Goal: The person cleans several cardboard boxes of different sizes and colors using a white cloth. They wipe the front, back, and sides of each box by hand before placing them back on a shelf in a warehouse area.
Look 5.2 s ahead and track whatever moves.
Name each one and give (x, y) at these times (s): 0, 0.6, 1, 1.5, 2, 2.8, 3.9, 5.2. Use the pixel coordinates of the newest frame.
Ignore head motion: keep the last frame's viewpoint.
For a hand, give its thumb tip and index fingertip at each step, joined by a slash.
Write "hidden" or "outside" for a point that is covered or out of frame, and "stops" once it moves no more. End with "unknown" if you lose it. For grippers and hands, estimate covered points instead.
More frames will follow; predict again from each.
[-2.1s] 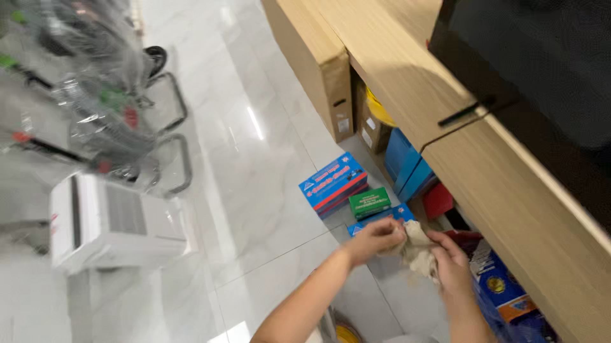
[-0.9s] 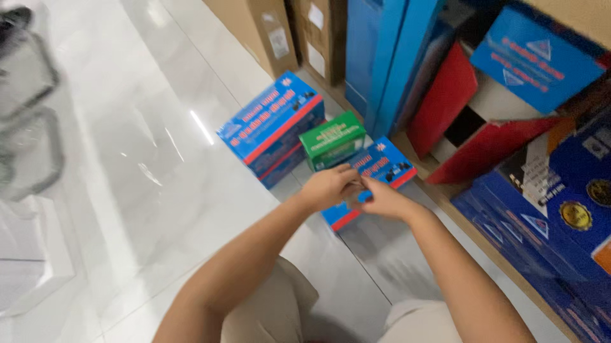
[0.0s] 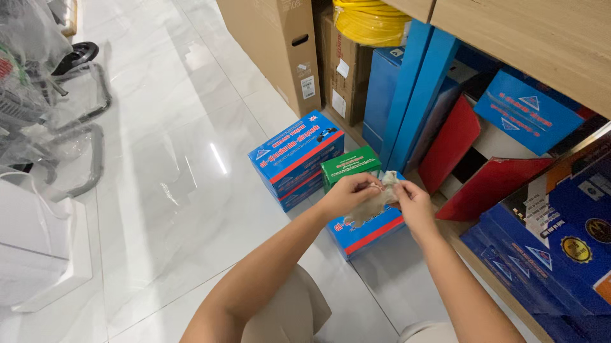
white cloth glove: (374, 201) (365, 201) (361, 208) (363, 205) (366, 196) (368, 214) (368, 230) (377, 248)
left hand: (377, 191)/(380, 190) (363, 181)/(366, 176) (365, 186)/(367, 186) (361, 180)/(360, 179) (361, 182)/(356, 179) (365, 204)/(364, 197) (364, 218)/(370, 215) (348, 253)/(350, 243)
right hand: (396, 185)/(389, 184) (378, 189)/(368, 191) (374, 190)/(365, 194) (372, 200)/(372, 193) (379, 194)/(380, 181) (375, 204)/(376, 196) (378, 246)/(383, 220) (380, 242)/(383, 244)

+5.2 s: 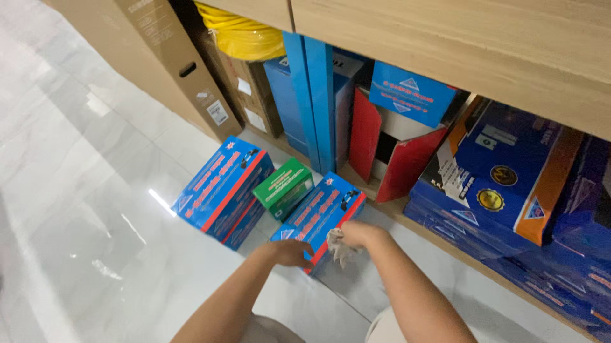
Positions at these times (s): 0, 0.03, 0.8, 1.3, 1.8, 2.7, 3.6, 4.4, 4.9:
white cloth glove: (339, 247) (338, 246) (377, 256) (436, 260) (468, 291) outside outside outside outside
dark blue and orange box: (585, 195) (585, 195) (585, 195) (585, 195) (585, 195) (585, 195) (585, 195) outside outside
left hand: (311, 269)/(311, 255) (312, 268)/(313, 254) (340, 256)/(343, 250) (311, 256)/(312, 241) (355, 285)/(359, 260) (485, 338)/(497, 321) (488, 334)/(500, 311) (568, 209)/(553, 197) (593, 214)/(554, 198)
right hand: (338, 241)/(343, 240) (338, 241)/(342, 239) (387, 259)/(388, 260) (445, 263)/(445, 259) (488, 289)/(478, 276) outside outside outside outside

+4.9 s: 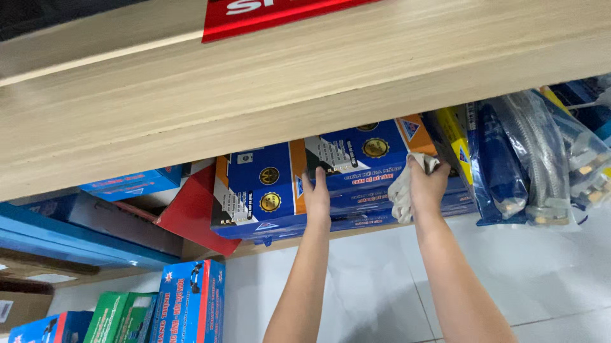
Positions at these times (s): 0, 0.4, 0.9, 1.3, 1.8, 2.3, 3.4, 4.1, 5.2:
white cloth glove: (405, 189) (404, 209) (443, 270) (447, 255) (365, 309) (317, 329) (271, 227) (257, 213) (269, 221)
dark blue and orange box: (368, 152) (371, 160) (386, 185) (380, 184) (316, 205) (300, 222) (272, 218) (281, 211) (287, 208)
left hand: (322, 169)/(307, 168) (316, 182)/(304, 181) (321, 233)/(314, 221) (335, 234)/(315, 233) (238, 220)/(251, 228) (245, 258)/(232, 259) (231, 282)/(210, 268) (210, 264)/(218, 262) (211, 256)/(214, 259)
right hand: (411, 157)/(430, 154) (421, 172)/(436, 178) (446, 229)/(467, 227) (451, 217)/(445, 217) (355, 263)/(356, 260) (304, 299)/(320, 282) (261, 265)/(275, 252) (256, 239)/(238, 215) (276, 256)/(256, 224)

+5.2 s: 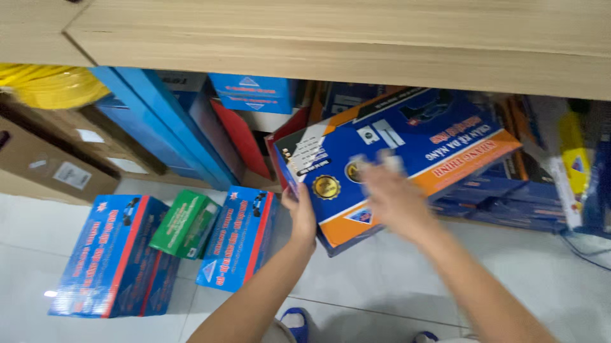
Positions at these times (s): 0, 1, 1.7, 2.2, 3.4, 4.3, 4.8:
white cloth glove: (374, 167) (406, 131) (497, 154) (495, 163) (504, 178) (487, 148) (356, 203)
dark blue and orange box: (393, 160) (390, 167) (389, 172) (391, 173) (394, 173) (393, 181) (393, 175)
left hand: (300, 187)/(291, 193) (306, 196)/(281, 184) (308, 190)/(285, 193) (310, 189)/(284, 188) (294, 194)/(282, 185) (289, 196)/(285, 193) (287, 190)/(293, 185)
right hand: (370, 201)/(361, 166) (388, 161)/(388, 131) (501, 143)/(519, 140) (499, 149)/(501, 145) (492, 180)/(497, 166) (453, 155)/(466, 145) (323, 233)/(315, 204)

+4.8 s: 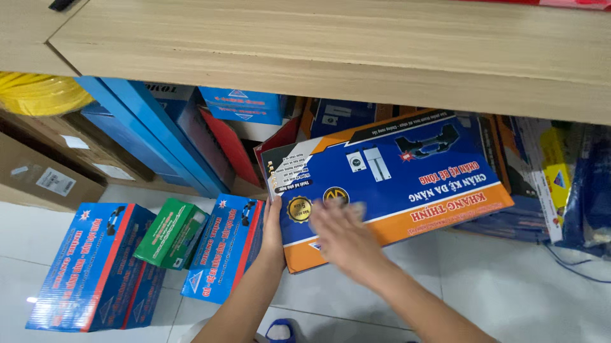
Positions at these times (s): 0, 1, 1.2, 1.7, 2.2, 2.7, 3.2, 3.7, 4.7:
white cloth glove: (346, 213) (305, 178) (348, 193) (407, 140) (313, 205) (490, 175) (308, 196) (483, 182) (470, 186)
left hand: (277, 196)/(283, 191) (269, 197)/(293, 193) (271, 195)/(295, 190) (273, 196)/(282, 196) (258, 201)/(282, 191) (268, 200)/(287, 192) (267, 203)/(283, 193) (266, 201)/(288, 197) (262, 186)/(294, 187)
right hand: (311, 243)/(305, 213) (285, 200)/(277, 176) (329, 210)/(318, 189) (383, 145)/(400, 135) (288, 225)/(283, 200) (469, 168)/(484, 148) (281, 221)/(272, 193) (463, 179)/(478, 157) (464, 170)/(478, 154)

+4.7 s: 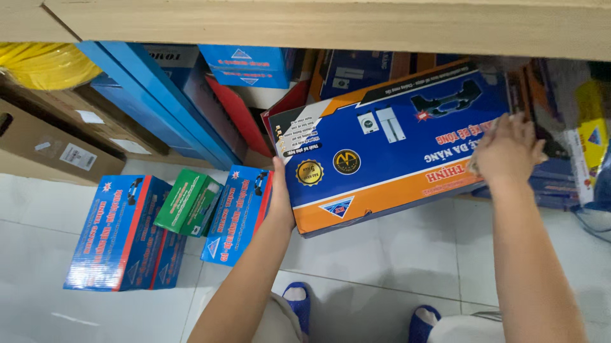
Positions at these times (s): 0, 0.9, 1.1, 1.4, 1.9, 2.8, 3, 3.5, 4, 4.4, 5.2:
white cloth glove: (496, 148) (511, 166) (513, 160) (515, 175) (521, 247) (389, 240) (428, 218) (447, 200) (443, 212) (456, 214) (495, 195)
dark blue and orange box: (396, 145) (389, 160) (393, 158) (398, 161) (410, 203) (349, 220) (366, 241) (420, 276) (425, 284) (434, 291) (435, 283)
left hand: (273, 159)/(306, 159) (289, 166)/(305, 169) (290, 168)/(301, 168) (293, 170)/(300, 166) (305, 179)/(298, 167) (363, 221)/(333, 182) (376, 231)/(347, 187) (427, 260)/(394, 200) (368, 251)/(378, 196) (403, 287)/(392, 210) (421, 294)/(431, 230)
right hand: (490, 130)/(506, 112) (510, 126)/(516, 135) (504, 125)/(520, 129) (513, 138)/(518, 147) (533, 208)/(533, 225) (394, 224)/(391, 235) (454, 202)/(437, 200) (439, 230)/(436, 204) (418, 238)/(414, 208) (408, 250)/(428, 205) (443, 177)/(444, 161)

